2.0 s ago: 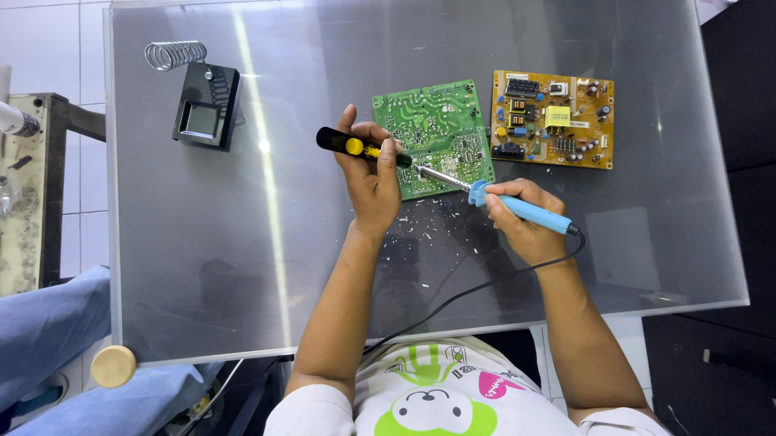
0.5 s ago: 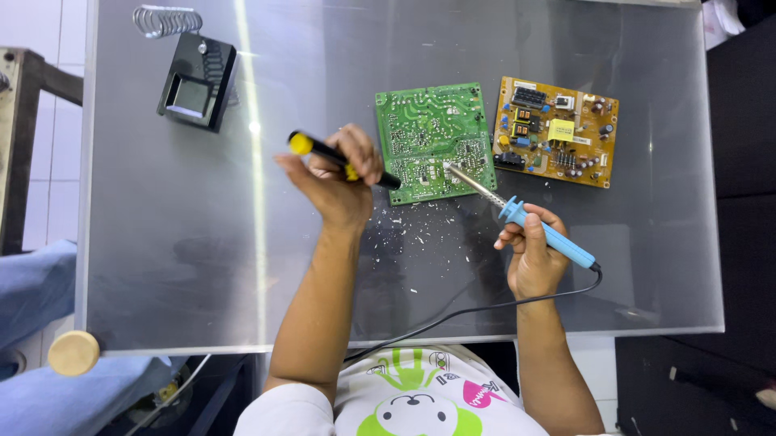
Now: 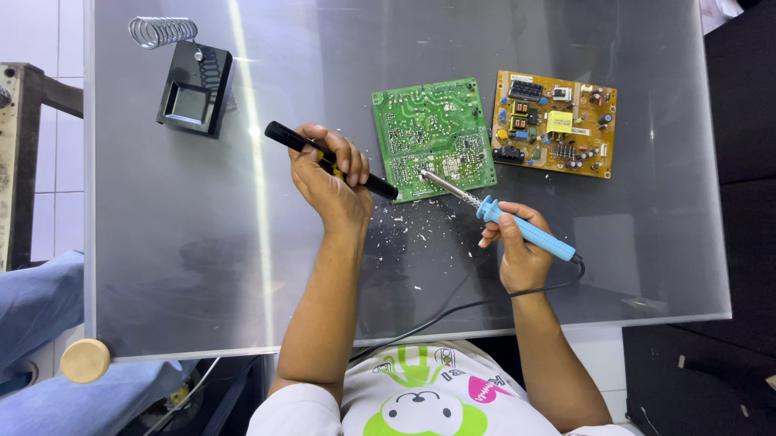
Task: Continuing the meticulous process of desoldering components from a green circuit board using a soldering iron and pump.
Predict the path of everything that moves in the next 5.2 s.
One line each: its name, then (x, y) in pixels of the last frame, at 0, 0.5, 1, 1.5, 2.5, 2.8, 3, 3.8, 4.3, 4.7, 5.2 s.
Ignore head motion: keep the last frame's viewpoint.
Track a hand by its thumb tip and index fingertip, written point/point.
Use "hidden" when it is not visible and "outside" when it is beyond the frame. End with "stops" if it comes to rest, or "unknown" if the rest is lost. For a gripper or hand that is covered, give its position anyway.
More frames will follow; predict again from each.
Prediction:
black and yellow desoldering pump: (332, 161) (337, 155) (343, 149) (350, 148) (375, 148) (338, 170) (330, 165) (338, 158) (344, 156) (347, 155) (363, 154)
blue-handled soldering iron: (496, 213) (493, 211) (487, 215) (472, 229) (501, 224) (485, 228) (481, 228) (480, 229) (476, 230) (474, 233) (486, 229)
left hand: (315, 144)/(318, 132) (316, 146)/(329, 130) (344, 140)/(335, 123) (360, 138)/(346, 121) (394, 144)/(375, 113) (279, 159)/(351, 180) (312, 147)/(316, 126) (333, 147)/(315, 125) (349, 144)/(324, 122) (353, 144)/(328, 122) (388, 147)/(353, 120)
right hand: (504, 213)/(503, 205) (502, 212)/(499, 204) (490, 217)/(491, 211) (473, 233)/(475, 229) (512, 228)/(510, 217) (492, 233)/(492, 223) (488, 234)/(487, 225) (485, 234)/(484, 227) (475, 240)/(476, 230) (474, 245)/(471, 237) (492, 237)/(491, 229)

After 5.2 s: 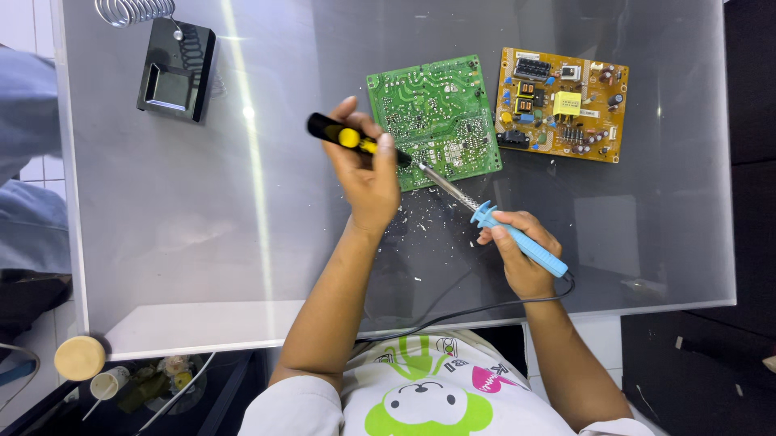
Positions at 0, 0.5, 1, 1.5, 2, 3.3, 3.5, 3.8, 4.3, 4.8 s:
black and yellow desoldering pump: (360, 142) (344, 152) (325, 151) (329, 163) (324, 154) (350, 138) (351, 138) (353, 137) (356, 135) (391, 132)
blue-handled soldering iron: (490, 218) (490, 225) (481, 215) (480, 218) (480, 218) (474, 216) (474, 216) (481, 214) (468, 230) (487, 245)
left hand: (386, 134)/(348, 105) (365, 149)/(320, 117) (336, 145)/(316, 110) (303, 149)/(332, 138) (304, 142)/(317, 132) (369, 129)/(351, 111) (370, 129)/(352, 111) (372, 128)/(356, 109) (376, 128)/(360, 108) (411, 129)/(402, 95)
right hand: (496, 226)/(495, 218) (497, 234)/(498, 223) (487, 223)/(487, 212) (485, 226)/(486, 214) (484, 227)/(483, 216) (472, 221)/(470, 214) (475, 220)/(474, 214) (488, 216)/(486, 212) (464, 237)/(466, 229) (481, 256)/(485, 247)

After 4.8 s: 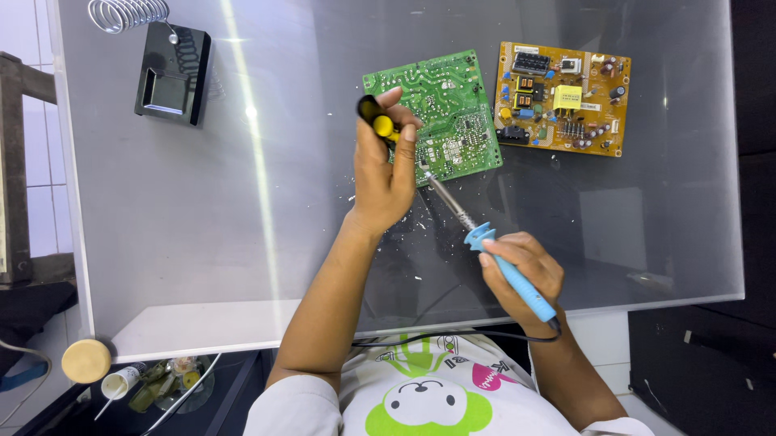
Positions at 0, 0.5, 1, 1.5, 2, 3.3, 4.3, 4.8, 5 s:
black and yellow desoldering pump: (387, 131) (333, 174) (316, 175) (340, 166) (325, 160) (343, 163) (368, 154) (322, 180) (311, 177)
blue-handled soldering iron: (486, 243) (498, 234) (500, 234) (490, 235) (460, 228) (483, 219) (503, 219) (497, 223) (495, 223)
left hand: (407, 128)/(396, 93) (273, 185)/(358, 184) (301, 162)/(290, 133) (361, 161)/(327, 132) (349, 150)/(320, 127) (369, 153)/(337, 126) (391, 149)/(371, 118) (277, 169)/(342, 185) (299, 164)/(288, 140)
right hand: (481, 254)/(484, 245) (503, 243)/(503, 235) (507, 242)/(508, 233) (494, 244)/(496, 233) (464, 235)/(466, 224) (488, 226)/(487, 217) (513, 225)/(508, 215) (505, 228)/(502, 220) (504, 229)/(502, 220)

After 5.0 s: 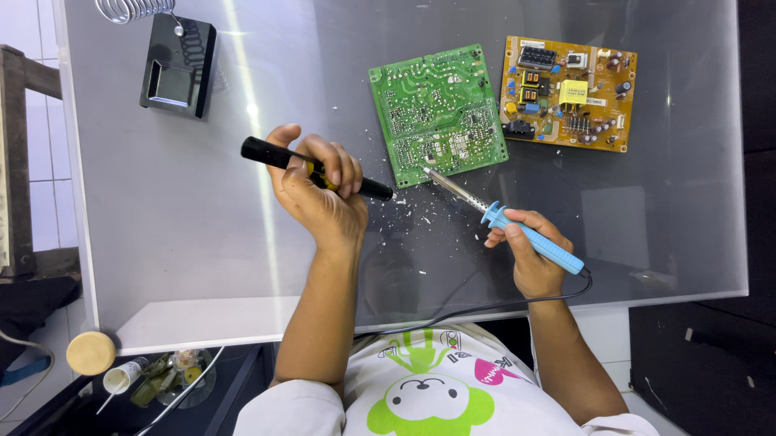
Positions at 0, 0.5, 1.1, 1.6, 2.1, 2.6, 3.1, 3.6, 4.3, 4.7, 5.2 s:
black and yellow desoldering pump: (318, 170) (317, 158) (336, 148) (342, 143) (335, 147) (347, 153) (345, 152) (366, 149) (325, 178) (315, 180) (349, 176)
blue-handled soldering iron: (500, 218) (498, 217) (495, 219) (497, 214) (494, 214) (507, 206) (502, 209) (508, 215) (512, 220) (521, 215) (533, 206)
left hand: (306, 156)/(295, 132) (285, 147)/(297, 127) (336, 136)/(323, 117) (368, 137)/(334, 113) (363, 141)/(326, 116) (372, 147)/(346, 122) (371, 145)/(343, 121) (387, 143)/(367, 119) (291, 159)/(312, 138) (280, 168)/(278, 149) (363, 165)/(333, 147)
right hand: (509, 224)/(507, 215) (507, 223)/(505, 214) (498, 227)/(499, 218) (498, 223)/(496, 216) (496, 223)/(495, 215) (510, 209)/(507, 202) (507, 210)/(504, 203) (513, 218)/(509, 211) (523, 223)/(519, 212) (543, 222)/(533, 209) (562, 213)/(546, 201)

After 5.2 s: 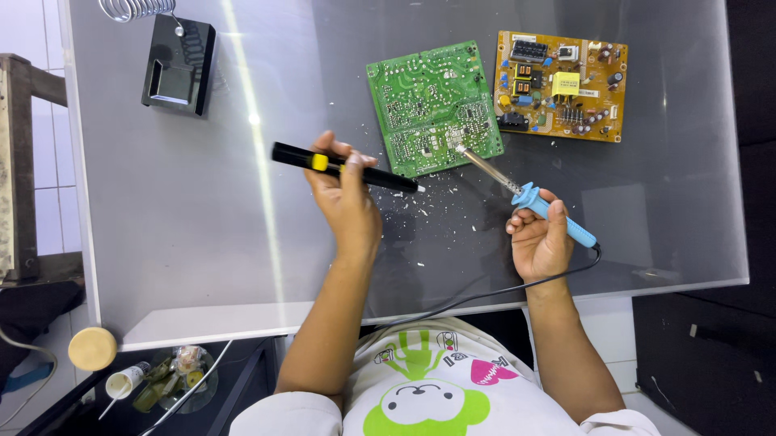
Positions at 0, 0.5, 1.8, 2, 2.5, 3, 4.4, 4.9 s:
black and yellow desoldering pump: (346, 168) (337, 165) (311, 154) (311, 153) (308, 153) (307, 153) (311, 156) (356, 84)
blue-handled soldering iron: (530, 199) (556, 196) (518, 182) (519, 182) (518, 182) (517, 181) (496, 175) (492, 175)
left hand: (359, 157)/(329, 140) (353, 153)/(321, 137) (305, 139)/(275, 129) (305, 140)/(276, 130) (307, 140)/(272, 128) (307, 140)/(272, 128) (320, 142)/(278, 126) (381, 82)/(350, 36)
right hand: (558, 205)/(542, 193) (565, 207)/(573, 188) (552, 176)/(527, 172) (552, 176)/(528, 173) (553, 177)/(528, 173) (551, 177)/(527, 174) (489, 164)/(497, 157) (485, 171)/(488, 167)

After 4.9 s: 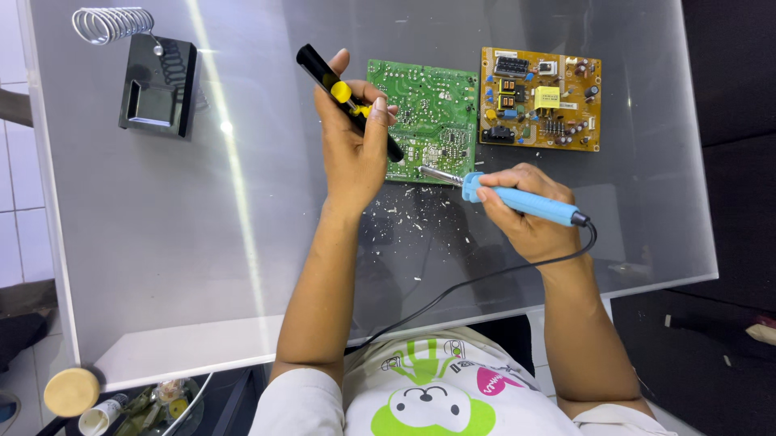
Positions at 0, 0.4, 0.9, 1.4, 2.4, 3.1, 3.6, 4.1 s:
black and yellow desoldering pump: (352, 105) (368, 107) (384, 110) (315, 137) (319, 114) (343, 116) (346, 116) (354, 120)
blue-handled soldering iron: (490, 191) (493, 197) (510, 206) (518, 213) (520, 195) (516, 193) stops
left hand: (377, 103)/(344, 58) (392, 106)/(362, 61) (406, 109)/(388, 71) (225, 138)/(326, 162) (327, 96)/(307, 74) (361, 104)/(336, 76) (365, 105)/(342, 78) (374, 110)/(348, 82)
right hand: (483, 187)/(485, 183) (488, 199)/(489, 191) (512, 207)/(512, 200) (526, 211)/(520, 206) (537, 185)/(525, 184) (533, 181)/(520, 182) (533, 181)/(521, 182) (520, 197)/(517, 195)

